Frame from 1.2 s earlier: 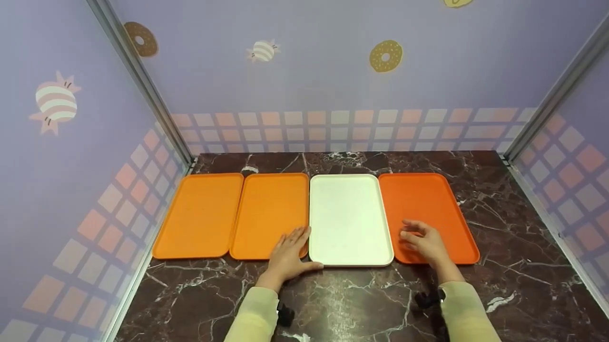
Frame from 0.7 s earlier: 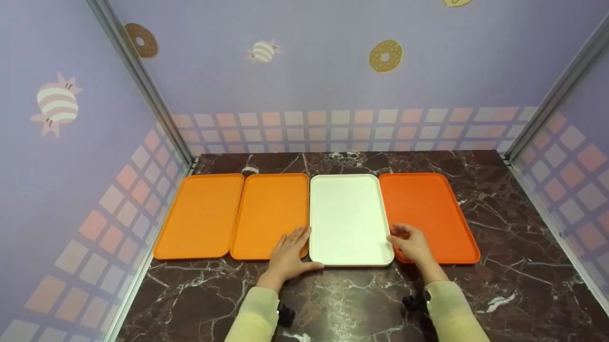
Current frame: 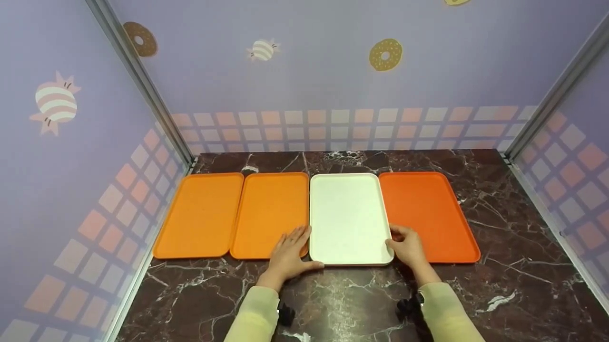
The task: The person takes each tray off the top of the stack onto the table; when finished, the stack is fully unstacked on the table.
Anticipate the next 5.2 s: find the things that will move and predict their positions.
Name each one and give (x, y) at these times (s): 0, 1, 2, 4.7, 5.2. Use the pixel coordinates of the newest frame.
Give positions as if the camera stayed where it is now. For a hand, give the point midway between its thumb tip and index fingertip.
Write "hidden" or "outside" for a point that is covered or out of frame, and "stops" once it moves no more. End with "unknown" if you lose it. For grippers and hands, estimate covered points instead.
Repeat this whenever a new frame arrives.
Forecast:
white plastic tray: (349, 218) (351, 215) (377, 211) hidden hidden
right hand: (385, 229) (387, 231) (417, 231) unknown

